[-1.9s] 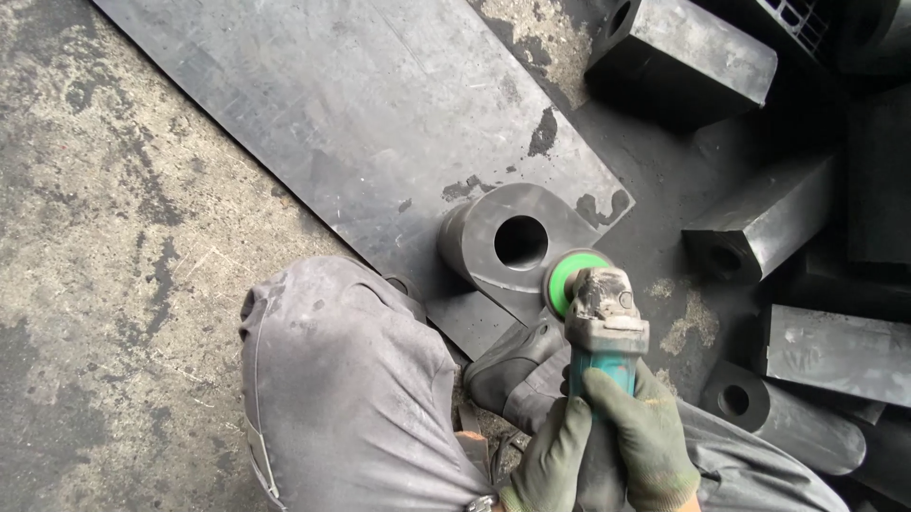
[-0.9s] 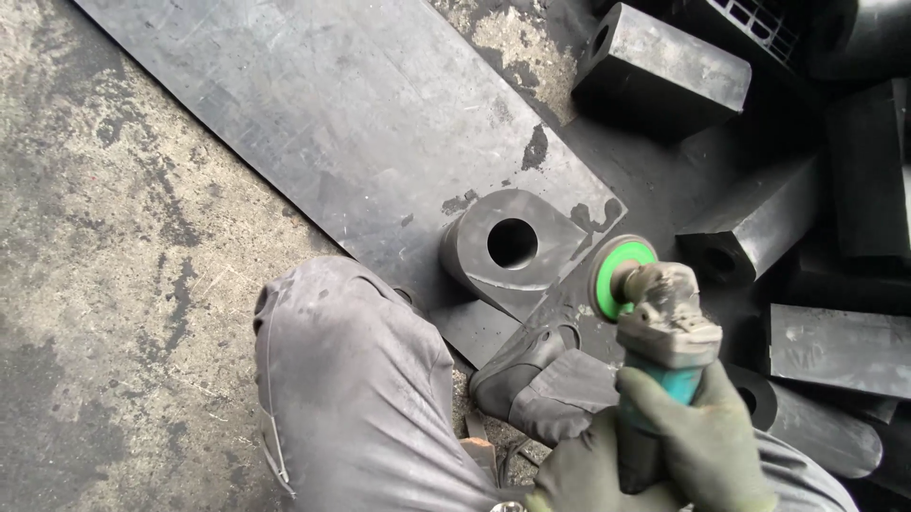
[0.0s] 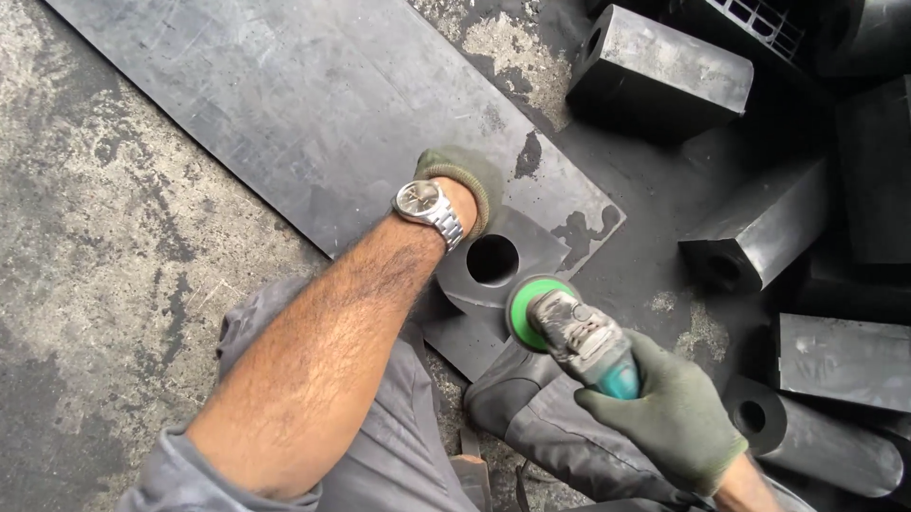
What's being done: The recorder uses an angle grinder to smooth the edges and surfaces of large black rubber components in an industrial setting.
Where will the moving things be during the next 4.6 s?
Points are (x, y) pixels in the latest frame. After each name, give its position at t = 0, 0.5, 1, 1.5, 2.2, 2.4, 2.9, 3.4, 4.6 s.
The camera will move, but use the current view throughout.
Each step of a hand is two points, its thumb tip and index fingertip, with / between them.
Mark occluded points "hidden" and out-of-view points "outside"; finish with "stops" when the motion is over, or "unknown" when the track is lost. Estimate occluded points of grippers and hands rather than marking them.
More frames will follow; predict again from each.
teal angle grinder with green disc: (595, 353) (597, 356) (586, 367) (572, 376) (584, 365) (611, 329) (603, 332) (590, 348) (639, 315)
right hand: (579, 396)/(597, 335) (587, 394)/(604, 336) (585, 410)/(598, 348) (561, 416)/(581, 344) (572, 403)/(599, 338) (582, 377)/(614, 324) (575, 376)/(609, 321) (578, 391)/(604, 337) (604, 358)/(625, 325)

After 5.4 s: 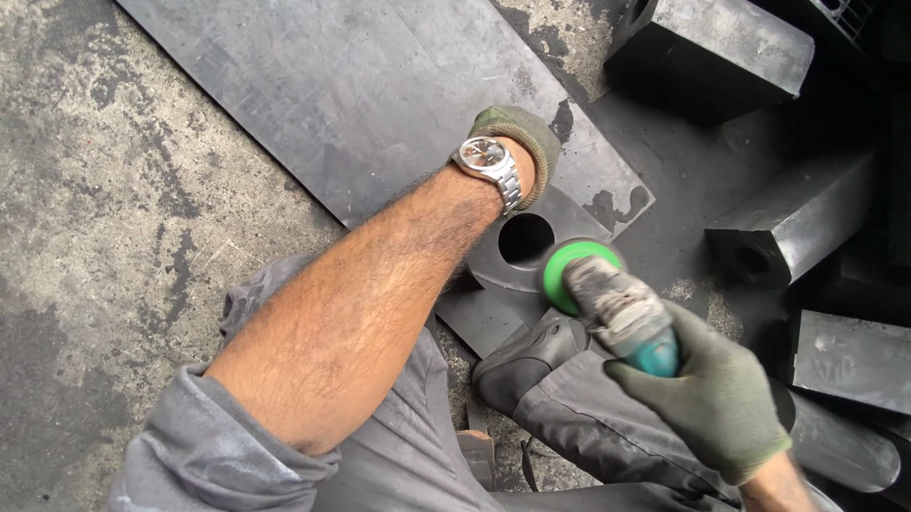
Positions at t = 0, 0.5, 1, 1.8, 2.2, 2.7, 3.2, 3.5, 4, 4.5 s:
teal angle grinder with green disc: (632, 326) (631, 322) (610, 332) (572, 329) (663, 386) (590, 392) (587, 344) (566, 378) (549, 360) (557, 358)
right hand: (599, 377)/(627, 301) (598, 366)/(630, 297) (577, 371)/(607, 296) (542, 372)/(572, 308) (657, 427)/(662, 388) (582, 428)/(576, 400) (575, 368)/(556, 357) (560, 404)/(544, 395) (538, 397)/(529, 379) (544, 389)/(538, 369)

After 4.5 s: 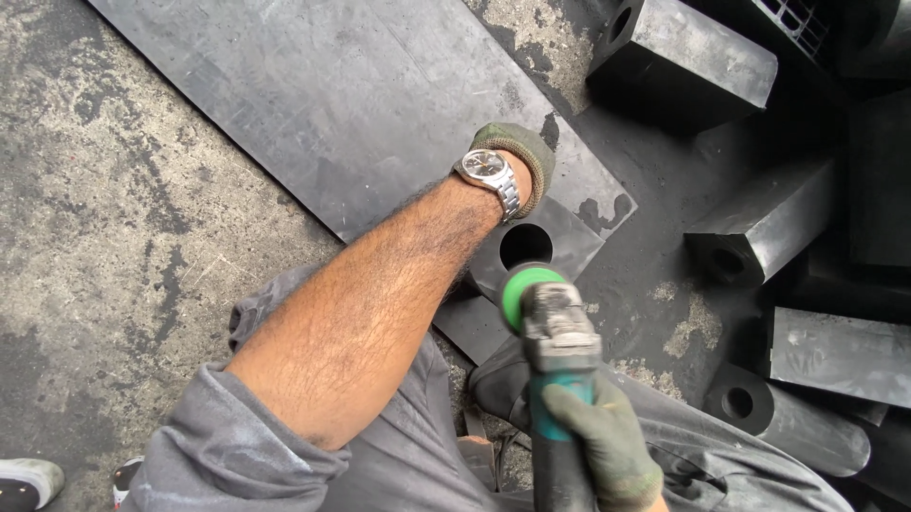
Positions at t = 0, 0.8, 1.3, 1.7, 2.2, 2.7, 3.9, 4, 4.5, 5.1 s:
teal angle grinder with green disc: (561, 364) (577, 403) (578, 388) (576, 384) (629, 404) (594, 391) (595, 376) (601, 376) (586, 392) (567, 375)
black D-shaped rubber block with hole: (525, 253) (524, 256) (525, 255) (525, 254) (530, 253) (551, 250) stops
left hand: (520, 185)/(521, 172) (516, 186)/(516, 175) (519, 185)/(518, 174) (518, 190)/(517, 176) (523, 211)/(518, 197) (554, 221)/(567, 205) (550, 201)/(547, 188) (550, 200)/(548, 188) (552, 199)/(549, 188) (554, 192)/(551, 184)
right hand: (550, 395)/(542, 375) (569, 434)/(554, 410) (568, 424)/(554, 405) (568, 420)/(551, 405) (634, 431)/(600, 408) (593, 425)/(565, 405) (574, 410)/(566, 383) (586, 406)/(576, 380) (575, 425)/(569, 396) (565, 413)/(557, 385)

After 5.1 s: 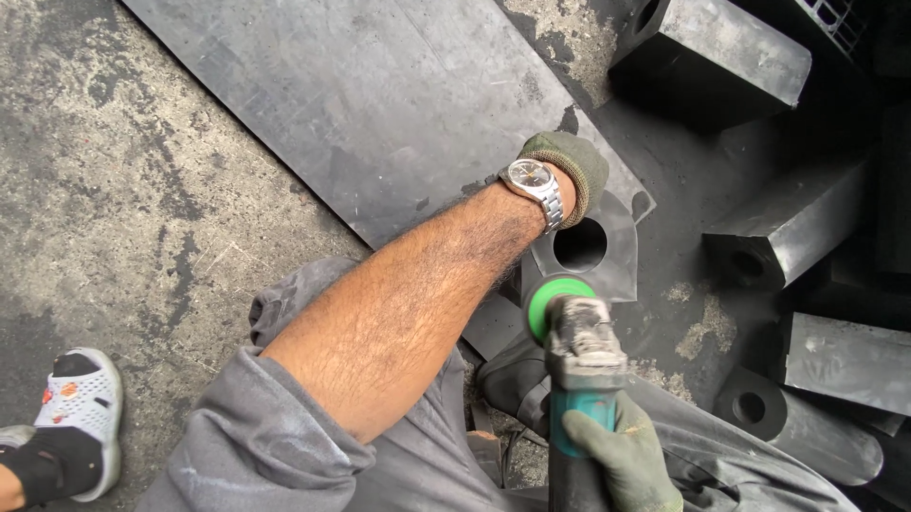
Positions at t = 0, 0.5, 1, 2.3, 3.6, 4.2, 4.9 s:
teal angle grinder with green disc: (585, 380) (575, 388) (587, 383) (593, 347) (592, 359) (630, 295) (639, 305)
left hand: (578, 192)/(574, 183) (574, 191)/(570, 179) (573, 186)/(573, 176) (576, 174)/(572, 169) (571, 143)/(560, 145) (569, 140)/(559, 139) (564, 136)/(556, 136)
right hand: (583, 419)/(574, 389) (574, 430)/(570, 401) (576, 425)/(570, 398) (583, 383)/(573, 361) (584, 391)/(574, 369) (627, 321)/(605, 303) (625, 333)/(607, 317)

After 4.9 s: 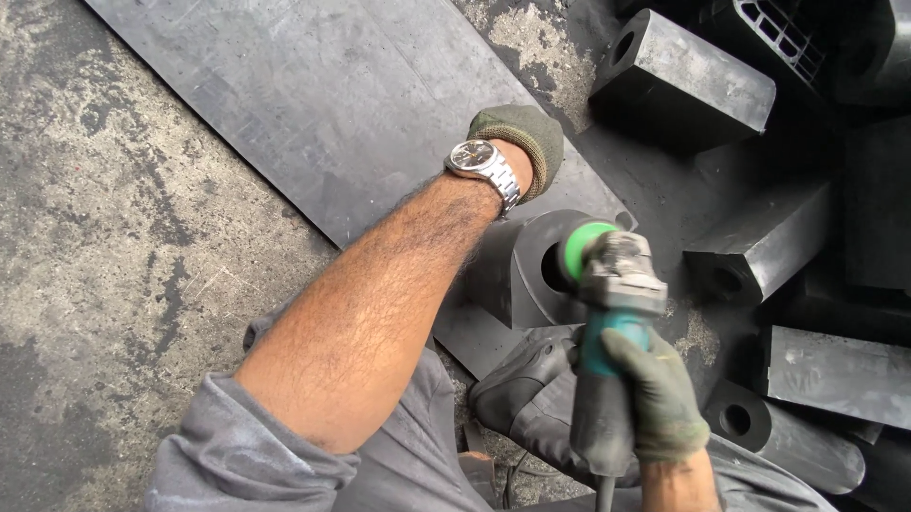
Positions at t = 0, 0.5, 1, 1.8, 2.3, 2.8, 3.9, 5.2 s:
teal angle grinder with green disc: (618, 313) (610, 328) (647, 416) (638, 392) (603, 378) (608, 368) (631, 371) (651, 368)
left hand: (541, 152)/(533, 152) (545, 137)/(531, 137) (628, 496)/(553, 444) (635, 467)/(614, 439) (628, 458)/(614, 429) (606, 442)/(604, 418) (627, 449)/(619, 422) (638, 436)/(621, 420)
right hand: (605, 340)/(588, 326) (597, 363)/(582, 339) (664, 451)/(620, 412) (644, 424)/(630, 391) (616, 415)/(606, 380) (613, 413)/(607, 371) (645, 411)/(626, 384) (656, 404)/(639, 376)

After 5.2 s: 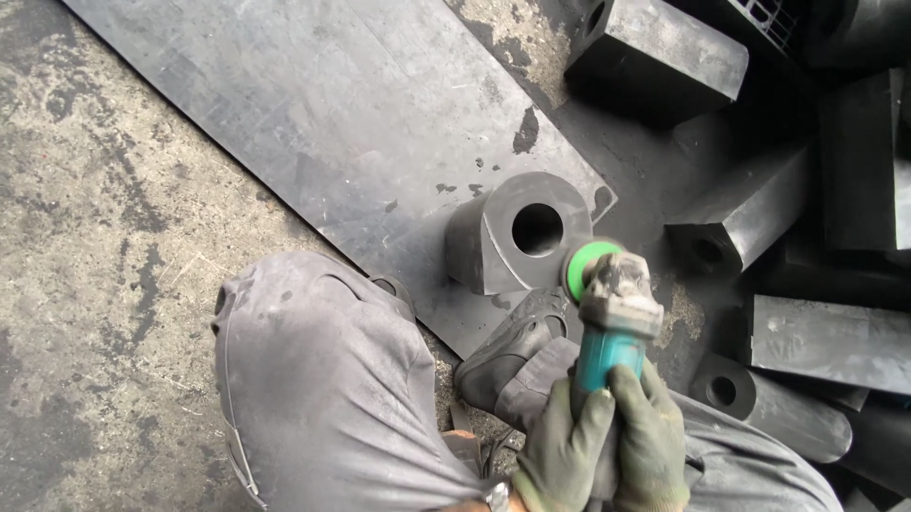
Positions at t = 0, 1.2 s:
teal angle grinder with green disc: (615, 334) (555, 304)
left hand: (600, 398)/(589, 388) (549, 385)/(559, 367)
right hand: (620, 369)/(605, 344) (564, 347)/(559, 316)

